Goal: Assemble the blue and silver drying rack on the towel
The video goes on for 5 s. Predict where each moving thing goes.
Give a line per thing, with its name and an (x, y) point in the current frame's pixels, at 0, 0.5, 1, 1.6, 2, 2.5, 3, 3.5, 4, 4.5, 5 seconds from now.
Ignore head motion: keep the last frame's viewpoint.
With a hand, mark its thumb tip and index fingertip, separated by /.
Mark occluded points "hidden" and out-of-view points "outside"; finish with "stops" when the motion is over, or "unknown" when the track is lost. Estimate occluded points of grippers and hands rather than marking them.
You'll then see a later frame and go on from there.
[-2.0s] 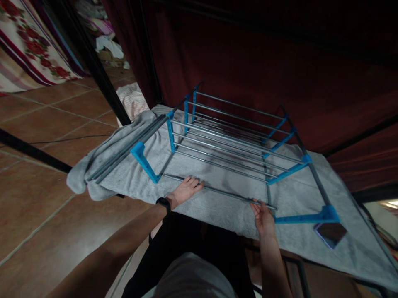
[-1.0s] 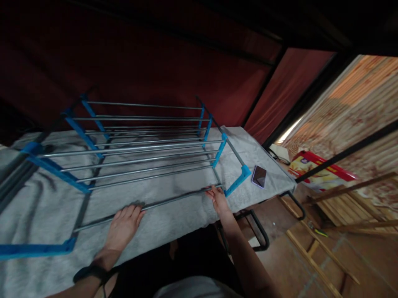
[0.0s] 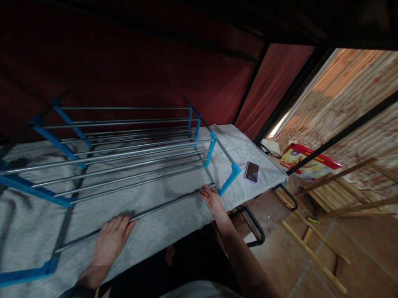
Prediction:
silver metal rod: (163, 205) (162, 206) (158, 207) (155, 209) (160, 209) stops
left hand: (136, 224)/(131, 222) (135, 224)/(131, 219) (135, 223)/(131, 221) (125, 225)/(132, 217) (124, 227)/(132, 217) (123, 229)/(128, 215) (93, 233)/(88, 233) (89, 232)/(86, 233) (91, 231)/(88, 234) stops

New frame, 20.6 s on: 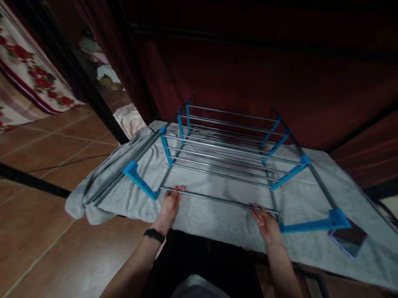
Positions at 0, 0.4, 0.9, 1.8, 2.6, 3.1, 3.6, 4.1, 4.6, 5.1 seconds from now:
silver metal rod: (214, 199) (212, 198) (210, 193) (239, 163) (240, 181) (239, 182) (236, 182) (234, 182) (229, 179) (231, 181)
left hand: (179, 190)/(176, 188) (176, 189)/(174, 187) (181, 180)/(180, 178) (226, 171)/(229, 165) (220, 186)/(221, 177) (218, 185)/(219, 180) (217, 187)/(217, 181) (216, 187)/(216, 180) (215, 182)/(214, 178) (223, 185)/(222, 179)
right hand: (261, 209)/(261, 209) (262, 210)/(262, 208) (260, 212)/(261, 210) (249, 194)/(246, 191) (280, 181)/(276, 179) (274, 181)/(272, 179) (274, 182)/(276, 182) (269, 181)/(271, 180) (259, 178)/(257, 180) (241, 180)/(241, 178)

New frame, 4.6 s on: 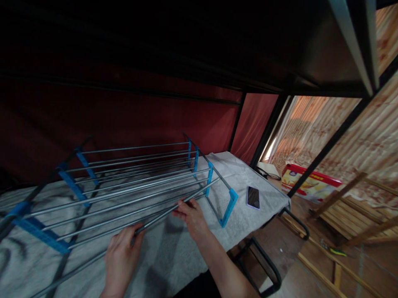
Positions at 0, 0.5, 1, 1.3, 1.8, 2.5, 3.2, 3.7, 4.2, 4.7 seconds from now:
silver metal rod: (157, 219) (159, 219) (180, 208) (175, 222) (158, 234) (159, 212) (156, 231) (154, 240) (157, 244) (158, 244)
left hand: (144, 233)/(143, 228) (152, 230)/(150, 224) (152, 234)/(156, 229) (140, 234)/(150, 231) (152, 233)/(154, 222) (159, 221)/(165, 203) (158, 236)/(168, 222) (147, 249)/(150, 242) (145, 255)/(147, 248) (148, 255)/(149, 249)
right hand: (179, 202)/(181, 203) (165, 214)/(168, 211) (178, 209)/(181, 205) (181, 223)/(184, 218) (180, 239)/(179, 235) (187, 239)/(185, 230) (197, 203)/(198, 200) (200, 211)/(202, 211) (204, 213)/(207, 221) (204, 217)/(205, 219)

